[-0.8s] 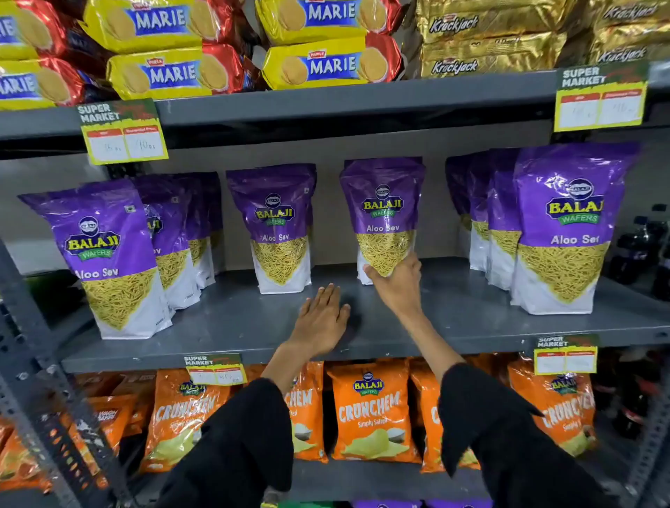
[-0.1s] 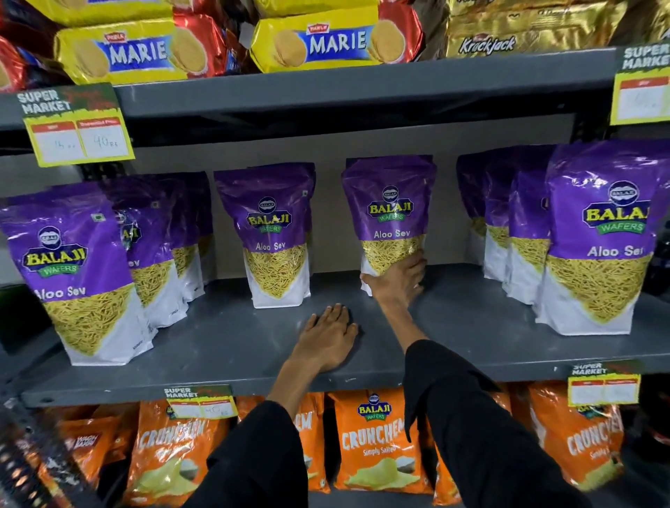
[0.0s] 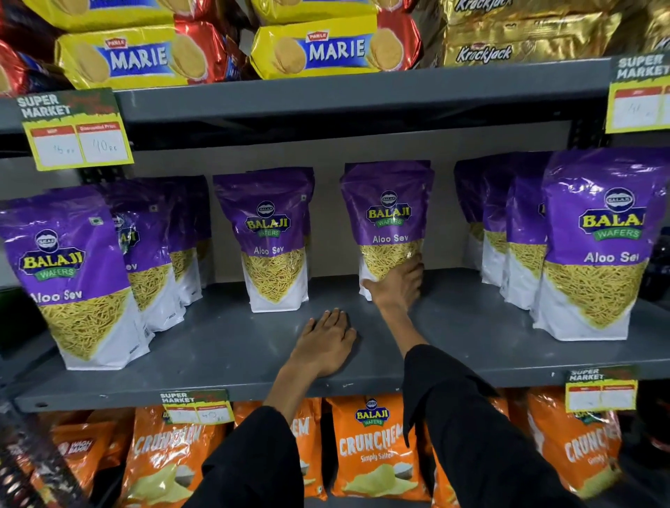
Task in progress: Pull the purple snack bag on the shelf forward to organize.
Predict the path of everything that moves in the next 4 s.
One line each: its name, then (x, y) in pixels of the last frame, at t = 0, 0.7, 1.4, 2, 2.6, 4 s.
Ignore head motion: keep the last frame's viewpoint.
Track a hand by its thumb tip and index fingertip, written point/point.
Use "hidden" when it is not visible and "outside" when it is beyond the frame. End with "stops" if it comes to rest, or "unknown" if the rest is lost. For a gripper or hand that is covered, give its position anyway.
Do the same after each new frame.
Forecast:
purple Balaji Aloo Sev snack bag: (388, 227) (394, 236) (410, 251) (421, 261) (420, 261) (407, 254)
left hand: (351, 328)/(343, 310) (353, 329)/(343, 309) (354, 330)/(343, 309) (354, 331)/(345, 314) (357, 334)/(346, 313) (355, 333)/(346, 326)
right hand: (361, 284)/(421, 260) (366, 298)/(430, 268) (377, 323)/(450, 288) (386, 340)/(466, 305) (390, 343)/(467, 299) (382, 330)/(454, 296)

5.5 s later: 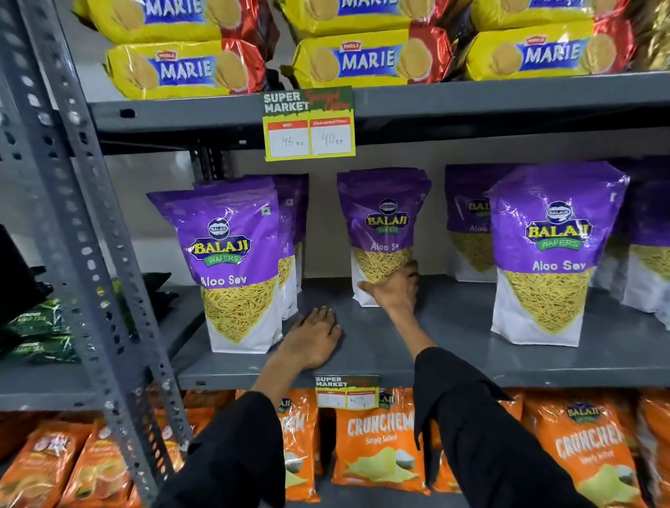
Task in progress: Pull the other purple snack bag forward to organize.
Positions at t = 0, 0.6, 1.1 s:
purple Balaji Aloo Sev snack bag: (384, 239) (387, 252) (390, 262)
right hand: (357, 285)/(415, 266) (354, 309)/(416, 284) (357, 322)/(423, 291)

